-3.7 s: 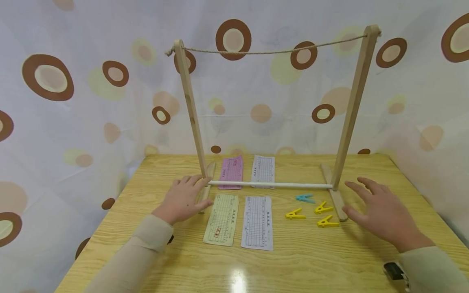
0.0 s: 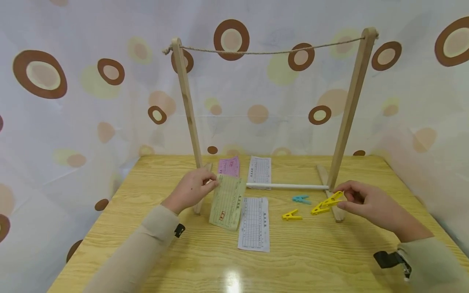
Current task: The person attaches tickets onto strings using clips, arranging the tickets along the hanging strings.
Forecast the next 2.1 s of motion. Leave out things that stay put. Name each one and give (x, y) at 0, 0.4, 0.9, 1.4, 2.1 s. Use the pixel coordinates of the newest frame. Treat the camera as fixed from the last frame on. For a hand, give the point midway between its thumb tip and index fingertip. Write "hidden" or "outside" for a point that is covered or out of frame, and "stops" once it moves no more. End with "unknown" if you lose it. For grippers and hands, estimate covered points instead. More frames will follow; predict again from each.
yellow paper ticket: (228, 202) (235, 185) (252, 170) (277, 148) (310, 115)
yellow clothespin: (332, 199) (340, 177) (346, 149) (352, 106) (365, 35)
left hand: (224, 183) (229, 172) (247, 155) (266, 132) (297, 100)
right hand: (336, 196) (343, 175) (350, 147) (357, 102) (375, 30)

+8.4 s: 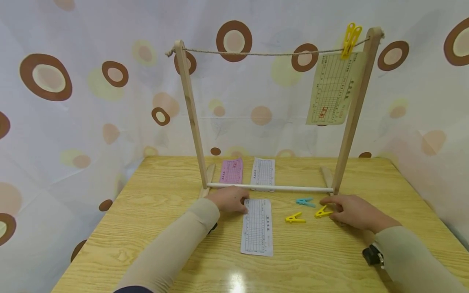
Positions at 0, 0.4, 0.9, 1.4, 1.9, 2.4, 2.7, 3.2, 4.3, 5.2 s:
white paper ticket: (257, 226) (258, 226) (253, 227) (253, 220) (253, 216) (256, 209) (258, 205) (261, 187) (279, 133) (292, 98)
yellow clothespin: (323, 212) (323, 212) (324, 209) (326, 204) (321, 197) (322, 185) (327, 176) (325, 162) (318, 91) (313, 47)
left hand: (252, 207) (251, 206) (251, 203) (248, 198) (247, 193) (251, 186) (252, 182) (254, 169) (268, 117) (278, 84)
right hand: (325, 208) (325, 208) (328, 207) (329, 202) (325, 195) (326, 181) (331, 173) (329, 159) (325, 89) (322, 44)

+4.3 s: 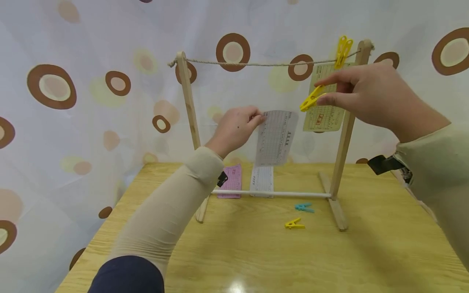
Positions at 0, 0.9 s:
white paper ticket: (276, 138) (289, 106)
yellow clothespin: (312, 98) (307, 59)
left hand: (266, 123) (276, 92)
right hand: (320, 96) (316, 55)

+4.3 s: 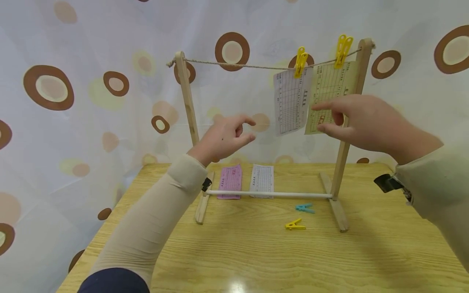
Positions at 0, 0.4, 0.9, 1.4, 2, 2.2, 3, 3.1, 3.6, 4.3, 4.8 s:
white paper ticket: (262, 180) (262, 180) (262, 180) (262, 180) (262, 180) (263, 179) (261, 198) (261, 197) (262, 198) (263, 200) (262, 216)
left hand: (260, 131) (256, 144) (249, 168) (248, 176) (262, 179) (262, 181) (262, 188) (262, 189) (263, 204) (259, 214) (259, 222)
right hand: (317, 121) (314, 141) (313, 164) (313, 189) (313, 199) (311, 200) (312, 208) stops

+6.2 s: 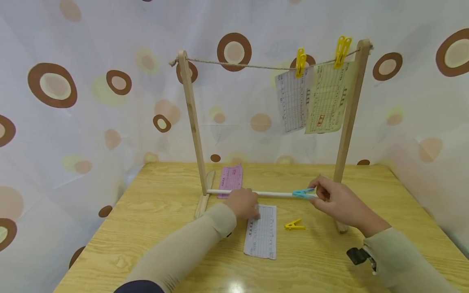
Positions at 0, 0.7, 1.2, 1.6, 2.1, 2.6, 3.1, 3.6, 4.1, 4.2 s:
white paper ticket: (261, 231) (256, 233) (254, 227) (254, 221) (250, 211) (249, 199) (245, 182) (240, 163) (236, 144) (236, 141)
blue clothespin: (303, 194) (300, 187) (299, 181) (297, 176) (295, 163) (295, 146) (286, 125) (274, 106) (267, 77) (268, 72)
left hand: (261, 210) (258, 209) (256, 202) (256, 196) (249, 188) (245, 181) (240, 165) (236, 146) (229, 128) (228, 125)
right hand: (310, 193) (308, 185) (306, 181) (304, 175) (303, 160) (305, 145) (294, 124) (283, 107) (278, 78) (278, 71)

